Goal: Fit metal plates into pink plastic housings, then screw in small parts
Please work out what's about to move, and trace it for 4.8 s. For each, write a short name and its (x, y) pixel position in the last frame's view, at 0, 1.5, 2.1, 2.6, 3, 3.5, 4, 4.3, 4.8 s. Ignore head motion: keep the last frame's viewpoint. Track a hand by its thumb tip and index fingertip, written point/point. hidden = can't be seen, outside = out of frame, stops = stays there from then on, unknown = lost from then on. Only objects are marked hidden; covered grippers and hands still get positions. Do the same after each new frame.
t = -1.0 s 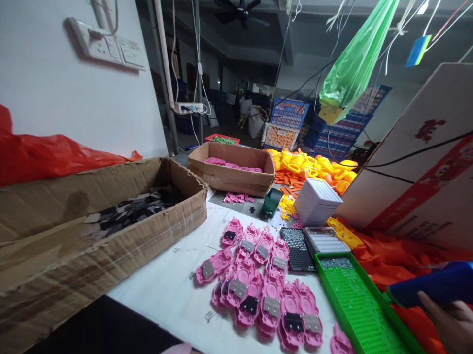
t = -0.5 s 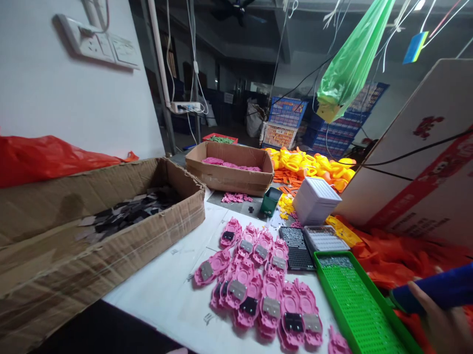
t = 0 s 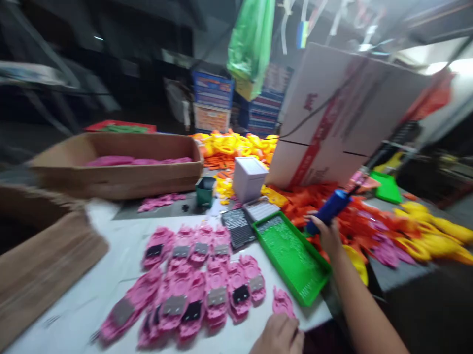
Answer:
blue electric screwdriver: (330, 209) (311, 200) (311, 202) (313, 227) (311, 247) (313, 251) (308, 266) (308, 259) (303, 198)
left hand: (302, 335)/(300, 334) (298, 341)/(303, 324) (298, 344)/(304, 326) (300, 347)/(305, 325) (301, 339)/(304, 324) (301, 338)/(303, 323) (303, 344)/(306, 329) (304, 345)/(305, 329) (300, 347)/(304, 324)
right hand: (315, 217)/(314, 215) (291, 214)/(294, 211) (290, 217)/(291, 215) (309, 227)/(307, 226) (305, 256)/(303, 243) (309, 260)/(306, 245) (302, 275)/(299, 261) (300, 273)/(299, 244) (287, 213)/(289, 212)

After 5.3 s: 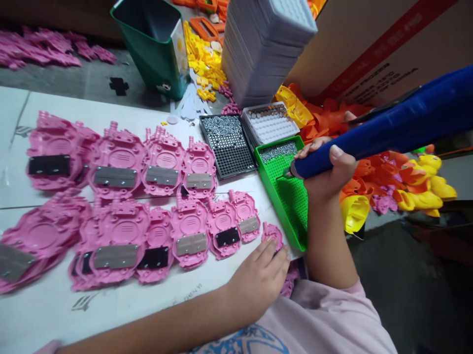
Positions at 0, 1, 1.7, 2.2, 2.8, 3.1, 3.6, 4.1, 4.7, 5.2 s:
blue electric screwdriver: (388, 128) hidden (393, 129) (414, 145) (390, 235) (385, 232) (367, 269) (407, 250) outside outside
pink housing with grey plate: (246, 217) (246, 217) (246, 217) (246, 217) (246, 217) (246, 217) (246, 217) (246, 217) (243, 211) (274, 240)
left hand: (281, 278)/(289, 258) (280, 276)/(289, 258) (280, 276)/(289, 257) (280, 276)/(288, 257) (284, 271)/(289, 260) (286, 271)/(288, 261) (286, 274)/(291, 260) (286, 275)/(290, 264) (255, 235)/(262, 223) (282, 267)/(287, 256)

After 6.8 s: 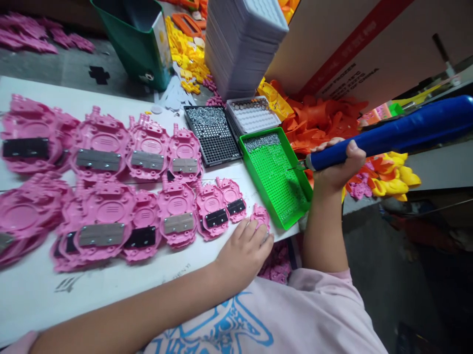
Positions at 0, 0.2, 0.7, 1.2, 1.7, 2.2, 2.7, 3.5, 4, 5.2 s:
blue electric screwdriver: (392, 136) (395, 160) (363, 201) (358, 200) (362, 204) (384, 242) (387, 245) (377, 226) (354, 199) hidden
left hand: (265, 250)/(272, 236) (264, 249)/(272, 237) (266, 249)/(272, 237) (266, 248)/(272, 237) (269, 251)/(273, 238) (269, 252)/(274, 241) (274, 253)/(269, 254) (277, 263)/(271, 254) (266, 246)/(268, 242) (266, 249)/(269, 240)
right hand: (359, 144)/(340, 148) (376, 165)/(352, 161) (338, 210)/(341, 181) (331, 208)/(331, 180) (344, 213)/(343, 182) (426, 268)/(393, 203) (420, 273)/(393, 206) (374, 241)/(369, 201) (331, 208)/(331, 188) unknown

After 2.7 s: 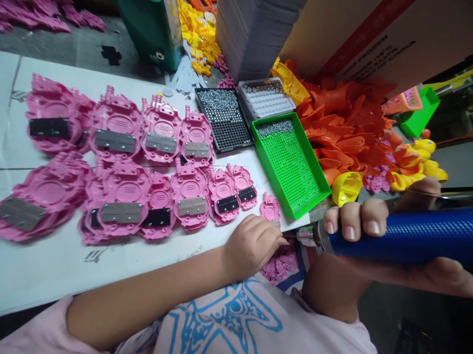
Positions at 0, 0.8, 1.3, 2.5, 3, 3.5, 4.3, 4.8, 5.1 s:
blue electric screwdriver: (421, 236) (411, 215) (382, 186) hidden hidden (390, 133) (366, 178) (362, 181) (354, 184)
left hand: (285, 241)/(280, 241) (288, 251)/(282, 241) (276, 234)/(278, 230) (276, 237)/(279, 228) (276, 239)/(279, 229) (274, 239)/(279, 231) (277, 236)/(279, 230) stops
right hand: (463, 268)/(433, 193) (405, 232)/(403, 188) (353, 196)/(355, 174) unknown

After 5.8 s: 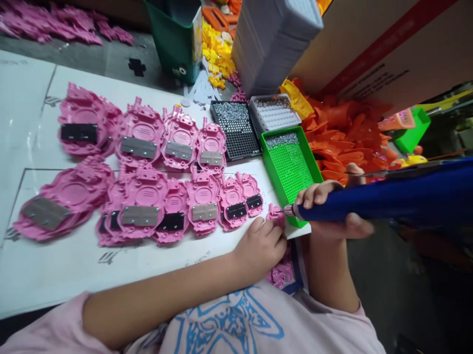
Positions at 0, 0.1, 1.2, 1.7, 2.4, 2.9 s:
blue electric screwdriver: (388, 200) (427, 200) (402, 135) (402, 135) (403, 134) (407, 136)
pink housing with grey plate: (276, 217) (285, 233) hidden hidden hidden hidden
pink housing with black plate: (251, 195) (251, 195) (260, 207) (263, 212) (265, 212) (268, 211)
left hand: (286, 252)/(284, 242) (292, 275)/(293, 256) (283, 250)/(287, 238) (282, 248)/(286, 240) (280, 243)/(282, 241) (282, 245)/(282, 243)
right hand: (359, 220)/(354, 190) (400, 210)/(401, 171) (360, 149)/(355, 144) unknown

